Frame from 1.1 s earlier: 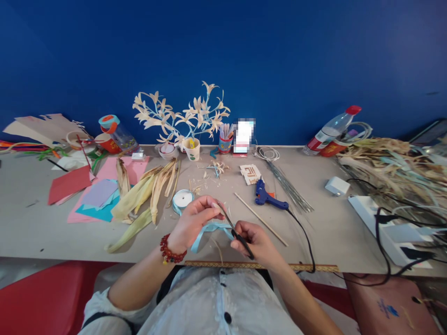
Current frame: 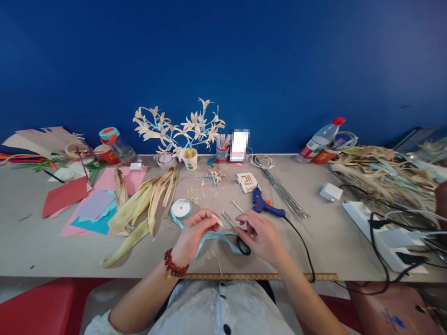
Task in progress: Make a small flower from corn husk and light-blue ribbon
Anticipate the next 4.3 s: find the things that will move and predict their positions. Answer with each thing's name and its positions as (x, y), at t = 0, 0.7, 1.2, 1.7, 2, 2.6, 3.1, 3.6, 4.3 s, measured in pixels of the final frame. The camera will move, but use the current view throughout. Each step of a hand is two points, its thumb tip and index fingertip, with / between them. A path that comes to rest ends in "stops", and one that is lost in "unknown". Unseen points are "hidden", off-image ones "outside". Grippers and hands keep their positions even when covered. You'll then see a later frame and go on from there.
small corn husk petal: (219, 221) (226, 222) (230, 222) (233, 224) (231, 225) (240, 225) (243, 222) (234, 226) (233, 227)
left hand: (217, 219)/(216, 222) (223, 224)/(227, 227) (215, 221)/(219, 222) (218, 223)/(226, 222) (227, 226)/(234, 228) (219, 222)/(223, 225) (221, 221)/(227, 226) (229, 227)/(233, 229) (228, 228)/(232, 232)
right hand: (239, 229)/(237, 224) (230, 223)/(229, 225) (235, 226)/(235, 229) (239, 226)/(239, 230) (236, 227)/(236, 231) (243, 226)/(243, 228) (246, 224)/(245, 227) (237, 228)/(236, 229) (239, 225)/(236, 229)

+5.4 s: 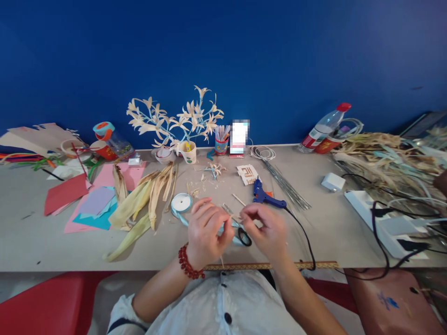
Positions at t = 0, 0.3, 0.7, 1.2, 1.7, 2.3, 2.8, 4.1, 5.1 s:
small corn husk petal: (235, 218) (235, 218) (235, 221) (234, 219) (233, 219) (233, 220) (230, 219) (210, 183) hidden
left hand: (227, 219)/(231, 223) (229, 219)/(233, 223) (227, 219)/(231, 223) (228, 220)/(231, 225) (227, 220)/(230, 225) (227, 219)/(231, 223) (221, 221)/(231, 216) (210, 219)/(213, 221) (195, 217)/(197, 218)
right hand: (246, 215)/(245, 220) (239, 220)/(238, 222) (245, 219)/(243, 216) (249, 217)/(245, 217) (248, 217)/(245, 218) (241, 220)/(240, 221) (237, 222)/(235, 225) (214, 184)/(211, 185) (241, 221)/(237, 223)

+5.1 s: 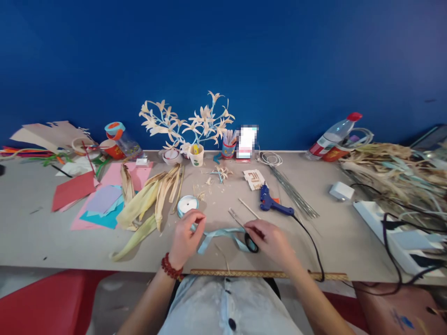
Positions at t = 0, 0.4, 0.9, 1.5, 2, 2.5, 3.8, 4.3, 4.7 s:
long pale corn husk strip: (175, 184) (175, 184) (175, 184) (180, 181) (193, 194) (231, 203) (235, 214) (233, 214) (235, 211)
left hand: (204, 221)/(206, 222) (184, 221)/(187, 219) (167, 210)/(170, 206) (176, 195)/(175, 194) (189, 209)/(189, 211) (224, 229)/(226, 231) stops
right hand: (249, 227)/(245, 229) (253, 233)/(248, 232) (266, 234)/(262, 230) (307, 233)/(302, 229) (264, 232)/(259, 230) (234, 224)/(234, 219) (233, 228)/(236, 235) (234, 228)/(235, 234) (233, 228)/(233, 233)

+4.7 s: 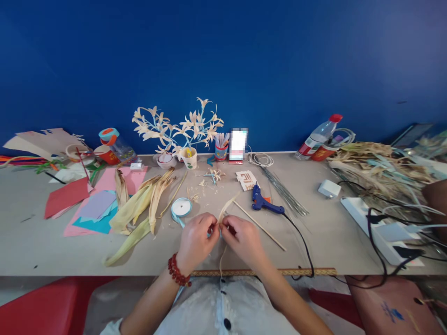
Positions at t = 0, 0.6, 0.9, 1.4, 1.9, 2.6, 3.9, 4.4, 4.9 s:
long pale corn husk strip: (224, 210) (275, 204) (253, 209) (230, 211) (231, 211) (239, 208) (229, 214) (223, 225) (221, 231)
thin wooden stick: (259, 225) (259, 225) (259, 225) (259, 221) (259, 212) (221, 222) (215, 227) (216, 228) (216, 231)
left hand: (215, 225)/(215, 230) (164, 210)/(163, 213) (185, 208)/(184, 202) (220, 223)/(224, 230) (220, 224)/(218, 227) (224, 230)/(226, 234) (220, 237)/(221, 242) (220, 240)/(221, 245) (216, 242)/(216, 247)
right hand: (223, 227)/(223, 232) (271, 206)/(270, 212) (248, 216)/(247, 225) (257, 226)/(257, 225) (263, 222)/(262, 223) (229, 227)/(229, 241) (225, 236)/(224, 252) (226, 238)/(231, 260) (225, 240)/(231, 261)

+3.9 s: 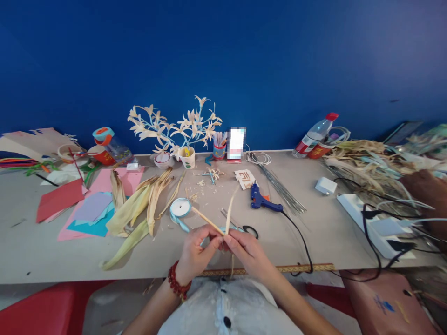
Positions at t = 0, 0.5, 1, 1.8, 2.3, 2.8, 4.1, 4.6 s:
long pale corn husk strip: (229, 214) (223, 225) (222, 231) (238, 224) (222, 242) (218, 230) (227, 229) (213, 231)
thin wooden stick: (217, 229) (218, 230) (219, 233) (217, 230) (221, 232) (252, 219) (216, 230) (216, 234)
left hand: (220, 237)/(222, 242) (220, 241)/(221, 245) (216, 242)/(216, 247) (216, 238)/(217, 240) (213, 241)/(213, 246) (205, 234)/(205, 237) (213, 238)/(213, 240) (216, 245)/(216, 247)
right hand: (226, 236)/(225, 252) (227, 238)/(232, 260) (226, 240)/(232, 261) (222, 243)/(219, 246) (228, 239)/(236, 263) (259, 234)/(255, 258) (222, 242)/(227, 256) (225, 238)/(238, 261)

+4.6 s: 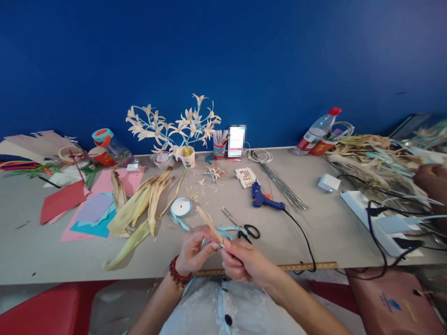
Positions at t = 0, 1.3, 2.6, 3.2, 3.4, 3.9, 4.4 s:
black-handled scissors: (241, 229) (241, 229) (241, 230) (259, 223) (246, 231) (226, 238) (228, 237)
long pale corn husk strip: (213, 231) (209, 222) (215, 216) (210, 216) (202, 205) (207, 209) (207, 208)
thin wooden stick: (217, 234) (264, 215) (267, 228) stops
left hand: (216, 245)/(216, 247) (194, 232)/(194, 236) (220, 231)/(221, 234) (213, 231)/(213, 234) (206, 217)/(204, 216) (209, 212)/(206, 216) (211, 212)/(207, 216)
right hand: (225, 238)/(239, 262) (270, 220)/(270, 232) (252, 241)/(252, 233) (268, 235)/(265, 233) (249, 242)/(249, 240) (232, 255)/(231, 251) (230, 253)/(234, 251)

